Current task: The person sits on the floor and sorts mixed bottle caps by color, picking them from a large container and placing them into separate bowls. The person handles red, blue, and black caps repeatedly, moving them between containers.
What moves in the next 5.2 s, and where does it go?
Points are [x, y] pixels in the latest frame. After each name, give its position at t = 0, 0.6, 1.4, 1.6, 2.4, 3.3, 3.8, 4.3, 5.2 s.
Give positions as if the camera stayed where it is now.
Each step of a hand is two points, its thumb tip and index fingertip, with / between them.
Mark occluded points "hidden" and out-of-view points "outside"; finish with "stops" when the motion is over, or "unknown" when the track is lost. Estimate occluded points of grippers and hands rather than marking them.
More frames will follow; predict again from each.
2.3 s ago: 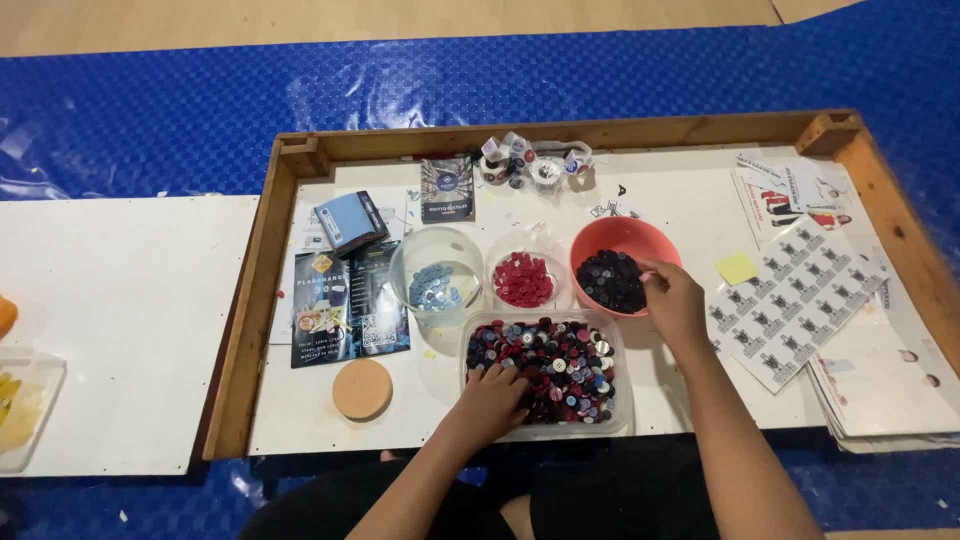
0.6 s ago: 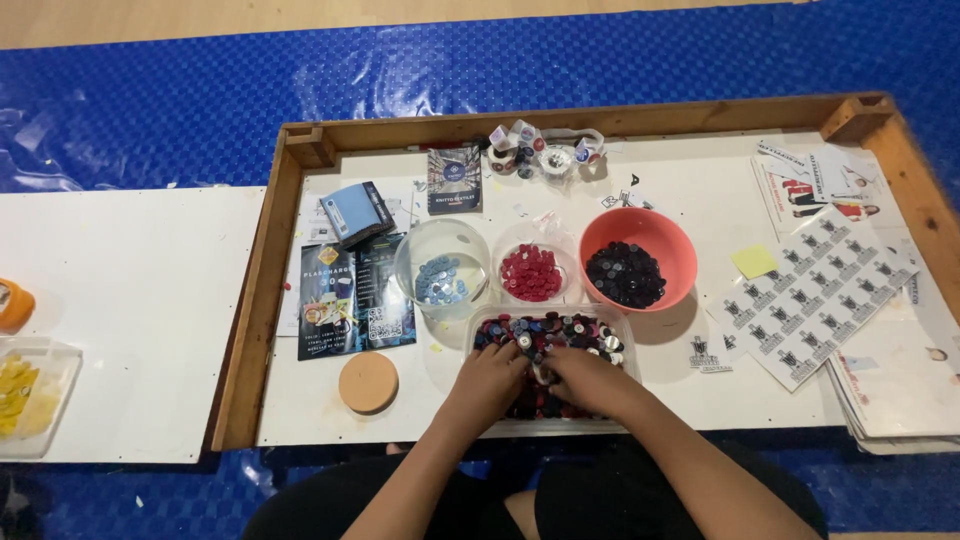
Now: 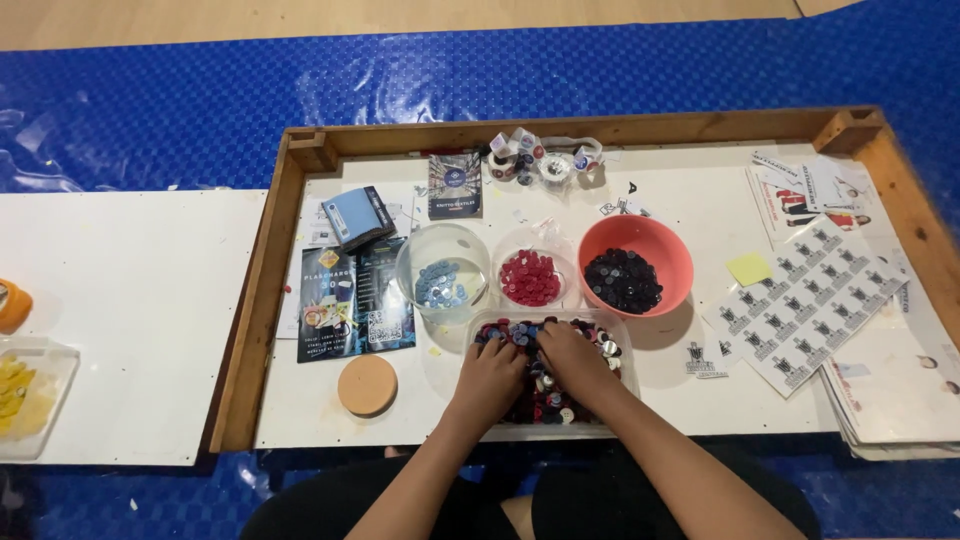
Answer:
left hand: [517, 375]/[518, 366] [545, 403]/[551, 381] [522, 400]/[525, 391] [537, 410]/[534, 402] [525, 367]/[534, 360] [531, 361]/[532, 358] [530, 347]/[523, 344] [525, 372]/[529, 364] [523, 384]/[515, 340]
right hand: [541, 354]/[541, 346] [571, 295]/[558, 279] [557, 395]/[568, 395] [547, 358]/[553, 353] [556, 342]/[551, 339] [564, 305]/[551, 288] [534, 342]/[528, 333] [566, 324]/[551, 316] [561, 364]/[558, 370]

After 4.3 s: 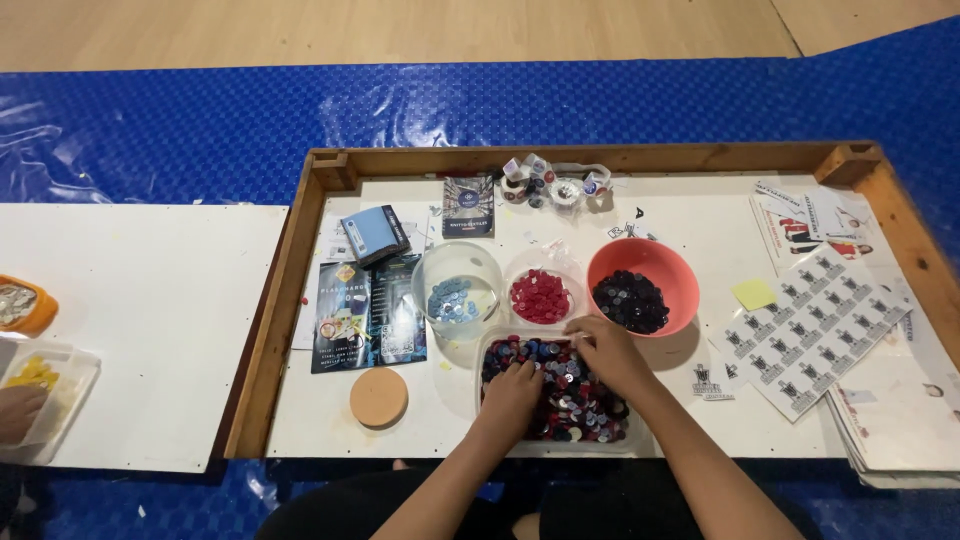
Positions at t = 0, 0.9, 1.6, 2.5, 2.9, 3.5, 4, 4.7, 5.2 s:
left hand: [534, 388]/[538, 381] [531, 400]/[525, 356] [541, 395]/[532, 394] [527, 400]/[519, 366] [529, 411]/[534, 386] [535, 416]/[532, 381] [509, 417]/[527, 381] [514, 411]/[531, 377] [529, 402]/[534, 386]
right hand: [576, 341]/[562, 333] [571, 380]/[567, 386] [556, 361]/[553, 360] [571, 365]/[567, 359] [577, 391]/[579, 391] [561, 405]/[552, 373] [601, 419]/[601, 396] [575, 408]/[567, 373] [586, 395]/[577, 371]

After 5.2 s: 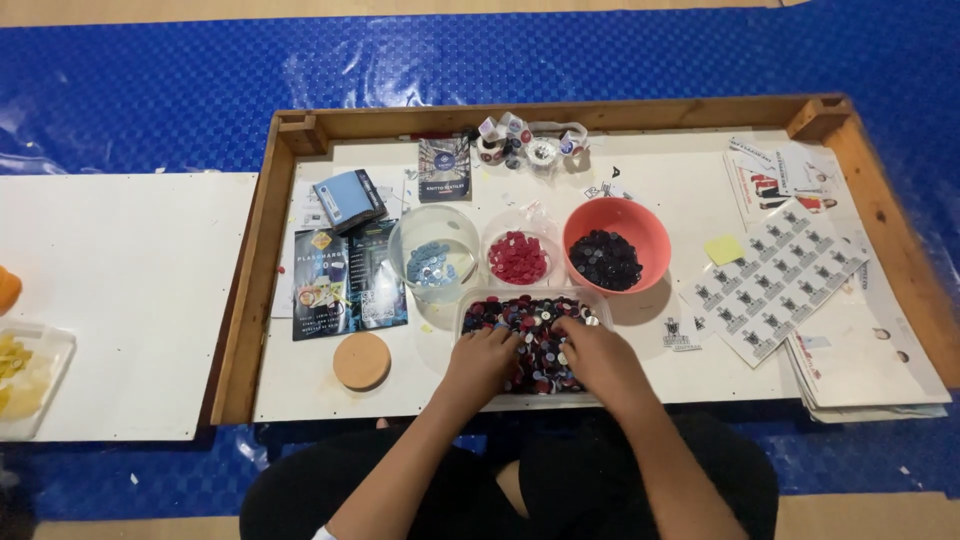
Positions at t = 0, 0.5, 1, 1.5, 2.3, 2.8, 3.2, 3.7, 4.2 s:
left hand: [512, 358]/[516, 343] [518, 378]/[512, 358] [521, 375]/[513, 353] [520, 372]/[512, 356] [528, 354]/[522, 350] [531, 347]/[528, 343] [528, 344]/[527, 343] [505, 357]/[502, 342] [505, 365]/[515, 343]
right hand: [566, 349]/[557, 327] [546, 363]/[538, 356] [532, 369]/[539, 358] [540, 366]/[542, 359] [544, 343]/[543, 335] [587, 292]/[593, 277] [554, 320]/[552, 309] [585, 314]/[581, 307] [561, 357]/[553, 346]

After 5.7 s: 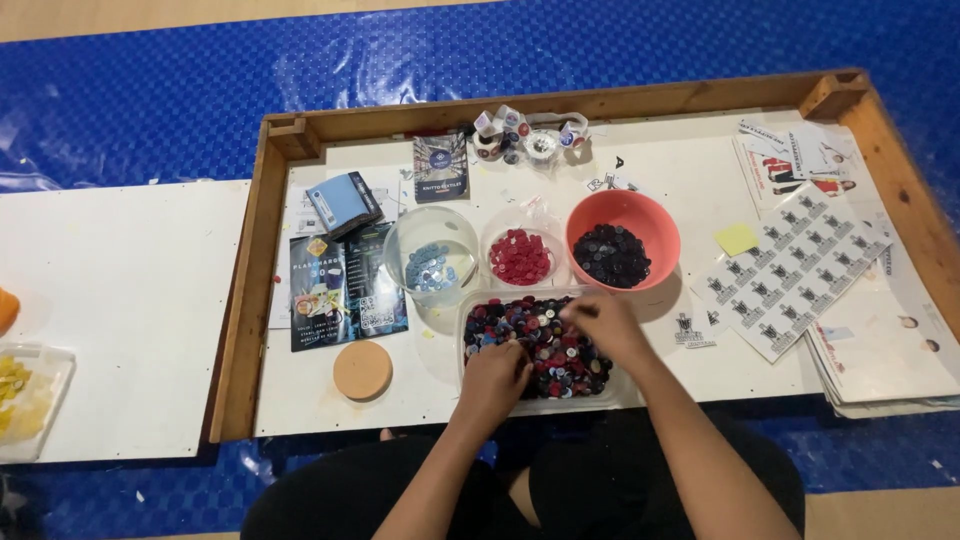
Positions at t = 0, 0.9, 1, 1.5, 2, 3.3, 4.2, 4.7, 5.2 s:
black button: hidden hidden hidden hidden hidden hidden [532, 337] [617, 269] hidden
left hand: [531, 365]/[524, 366] [528, 370]/[521, 357] [529, 373]/[523, 360] [528, 378]/[524, 359] [529, 376]/[524, 362] [509, 358]/[505, 343] [532, 348]/[528, 340] [522, 351]/[523, 345] [523, 347]/[523, 342]
right hand: [562, 314]/[561, 314] [629, 272]/[620, 247] [622, 277]/[613, 255] [544, 338]/[540, 330] [552, 333]/[552, 323] [541, 348]/[538, 331] [534, 343]/[533, 335] [616, 272]/[615, 267] [580, 310]/[570, 288]

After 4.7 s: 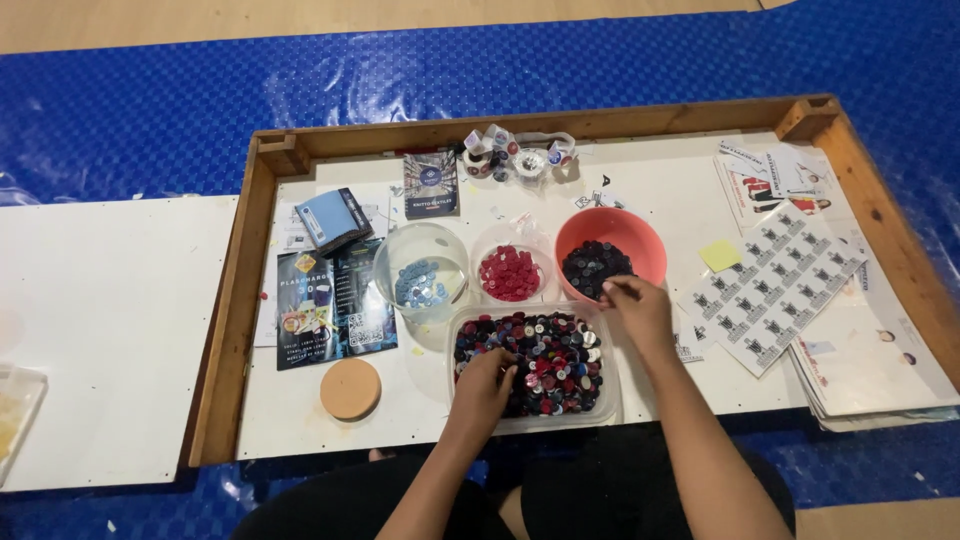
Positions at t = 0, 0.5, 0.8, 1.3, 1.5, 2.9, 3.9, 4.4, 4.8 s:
left hand: [513, 369]/[514, 363] [514, 365]/[513, 360] [512, 367]/[505, 355] [509, 380]/[506, 352] [507, 386]/[502, 354] [501, 382]/[501, 364] stops
right hand: [604, 290]/[603, 284] [570, 328]/[560, 305] [517, 364]/[513, 353] [625, 279]/[617, 264] [582, 301]/[579, 294] [546, 357]/[552, 351] [529, 378]/[528, 372] [538, 363]/[535, 361] [545, 345]/[533, 351]

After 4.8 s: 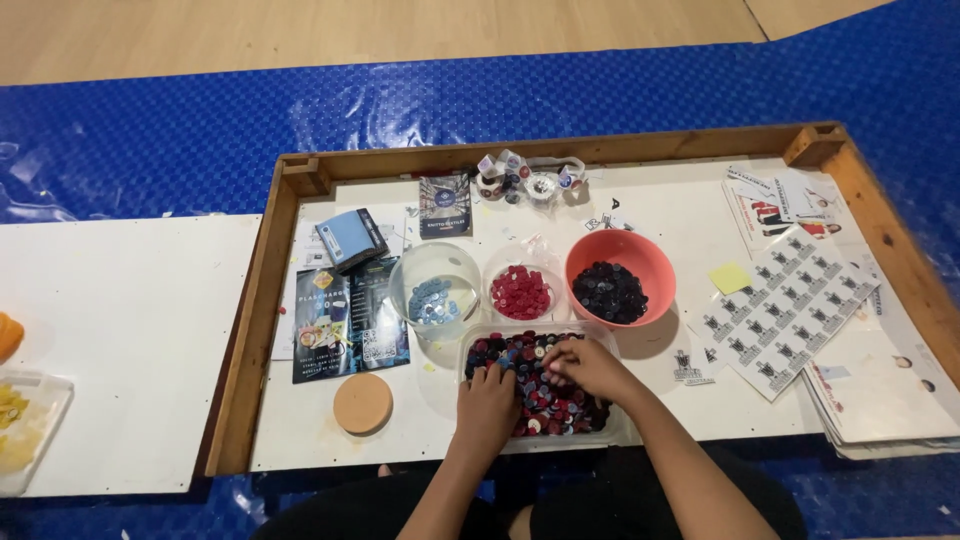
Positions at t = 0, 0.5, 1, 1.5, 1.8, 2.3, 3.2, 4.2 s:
left hand: [512, 397]/[509, 384] [542, 408]/[535, 388] [538, 414]/[530, 387] [519, 394]/[522, 385] [522, 419]/[522, 392] [513, 406]/[513, 378] [534, 389]/[528, 386] [535, 394]/[534, 380]
right hand: [555, 364]/[544, 369] [559, 310]/[538, 300] [549, 345]/[543, 346] [560, 371]/[553, 362] [539, 406]/[540, 392] [528, 394]/[523, 379] [545, 393]/[537, 379] [547, 404]/[544, 394]

